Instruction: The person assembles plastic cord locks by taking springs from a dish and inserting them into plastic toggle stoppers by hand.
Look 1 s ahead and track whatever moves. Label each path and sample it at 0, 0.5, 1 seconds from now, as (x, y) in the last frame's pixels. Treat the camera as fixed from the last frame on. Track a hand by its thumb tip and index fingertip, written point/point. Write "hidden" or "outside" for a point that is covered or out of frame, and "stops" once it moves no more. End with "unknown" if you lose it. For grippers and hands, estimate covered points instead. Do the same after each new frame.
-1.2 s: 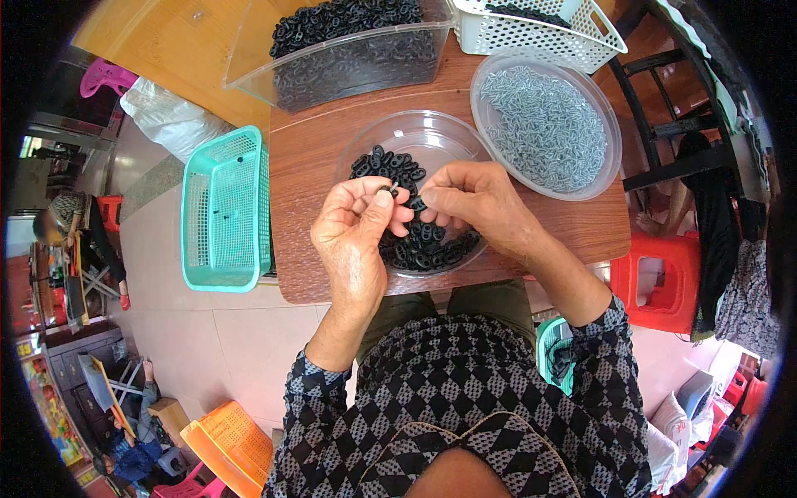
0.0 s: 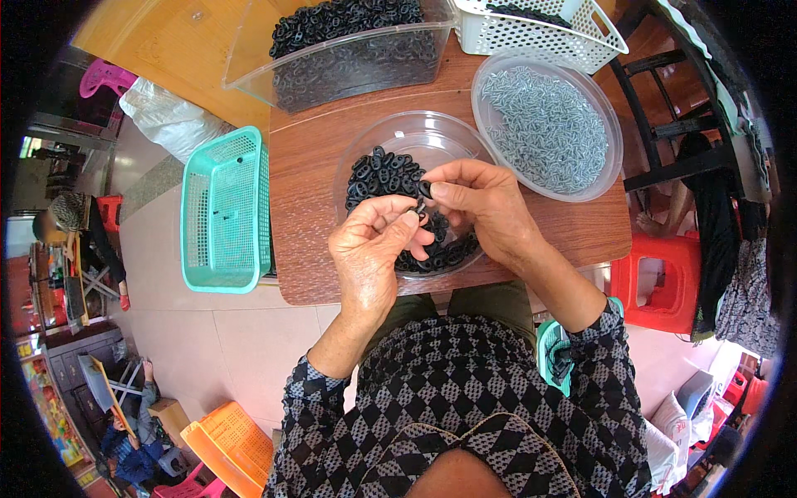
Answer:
left hand: (412, 216)/(411, 203) (412, 215)/(407, 201) (410, 224)/(397, 195)

